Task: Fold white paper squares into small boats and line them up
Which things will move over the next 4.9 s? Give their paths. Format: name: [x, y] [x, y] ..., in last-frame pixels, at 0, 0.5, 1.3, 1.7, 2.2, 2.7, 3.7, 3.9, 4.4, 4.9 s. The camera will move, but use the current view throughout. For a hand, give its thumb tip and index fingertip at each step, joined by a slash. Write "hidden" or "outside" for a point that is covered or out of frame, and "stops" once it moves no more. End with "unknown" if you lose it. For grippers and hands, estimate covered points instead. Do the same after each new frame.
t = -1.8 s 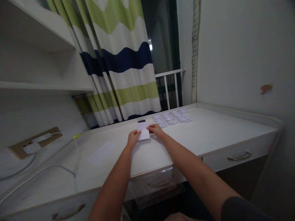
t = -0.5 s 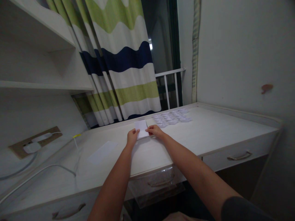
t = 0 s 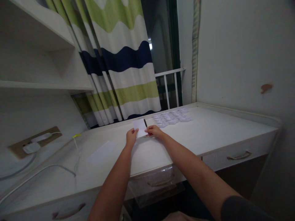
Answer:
white paper being folded: [141, 128] [139, 127] [140, 128] [143, 130] [144, 131] [144, 131] [144, 134] stops
right hand: [143, 131]/[147, 132] [144, 132]/[146, 132] [144, 131]/[146, 131] [145, 129]/[147, 127] [146, 128]/[145, 127] stops

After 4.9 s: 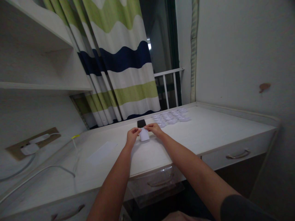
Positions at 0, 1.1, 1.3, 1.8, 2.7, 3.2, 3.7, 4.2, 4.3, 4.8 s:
white paper being folded: [144, 134] [144, 133] [145, 133] [144, 132] [146, 129] [146, 129] [144, 130] stops
left hand: [142, 129]/[141, 130] [142, 129]/[141, 131] [143, 129]/[143, 131] [143, 130]/[143, 134] [145, 131]/[144, 136] [143, 134]/[142, 131] stops
right hand: [144, 128]/[143, 128] [144, 127]/[145, 128] [145, 126]/[145, 127] [146, 126]/[146, 127] [149, 123]/[148, 124] [147, 124]/[147, 124] [145, 125]/[144, 125] [144, 125]/[144, 125] [145, 125]/[144, 125] [145, 128]/[145, 124]

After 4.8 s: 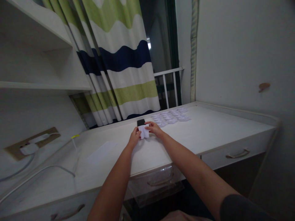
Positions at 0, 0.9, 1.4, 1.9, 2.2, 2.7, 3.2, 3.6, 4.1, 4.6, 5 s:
white paper being folded: [143, 131] [142, 135] [142, 135] [141, 135] [139, 136] [138, 137] [137, 137] [136, 137] [139, 135] stops
left hand: [141, 131]/[142, 130] [142, 131]/[141, 130] [140, 129]/[140, 130] [138, 128]/[138, 130] [137, 128]/[137, 130] [137, 128]/[136, 130] [136, 128]/[136, 130] [137, 128]/[136, 130] [139, 127]/[138, 129] [141, 129]/[140, 129] [140, 128]/[138, 126]
right hand: [145, 128]/[145, 124] [144, 130]/[142, 129] [143, 131]/[143, 130] [142, 129]/[141, 128] [142, 130]/[138, 128] [142, 132]/[137, 130] [141, 134]/[136, 132] [139, 136]/[136, 132] [140, 135]/[139, 130] [141, 133]/[143, 131] [142, 132]/[143, 131]

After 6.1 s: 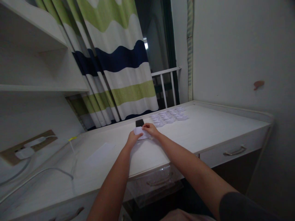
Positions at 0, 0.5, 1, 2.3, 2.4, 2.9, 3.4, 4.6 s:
left hand: [143, 134]/[141, 131] [144, 135]/[142, 132] [142, 133]/[140, 130] [139, 131]/[136, 129] [139, 131]/[136, 129] [138, 131]/[135, 128] [137, 130]/[135, 128] [142, 130]/[143, 127]

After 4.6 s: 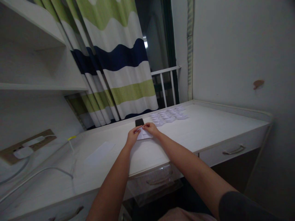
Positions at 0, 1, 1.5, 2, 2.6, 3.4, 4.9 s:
left hand: [142, 129]/[142, 126] [143, 131]/[142, 133] [143, 132]/[142, 133] [144, 133]/[143, 135] [144, 133]/[143, 135] [142, 130]/[144, 133] [145, 133]/[145, 132]

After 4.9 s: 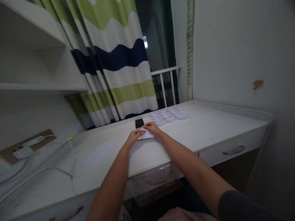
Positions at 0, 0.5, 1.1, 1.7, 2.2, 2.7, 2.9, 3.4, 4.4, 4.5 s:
white paper being folded: [145, 134] [143, 132] [137, 129] [139, 132] [139, 131] [139, 128] stops
left hand: [144, 133]/[145, 132] [142, 132]/[142, 130] [135, 128]/[136, 127] [138, 130]/[139, 129] [138, 128]/[139, 129] [138, 128]/[139, 128] [137, 128]/[138, 127] [138, 128]/[138, 128] [138, 127]/[136, 124] [139, 128]/[138, 127]

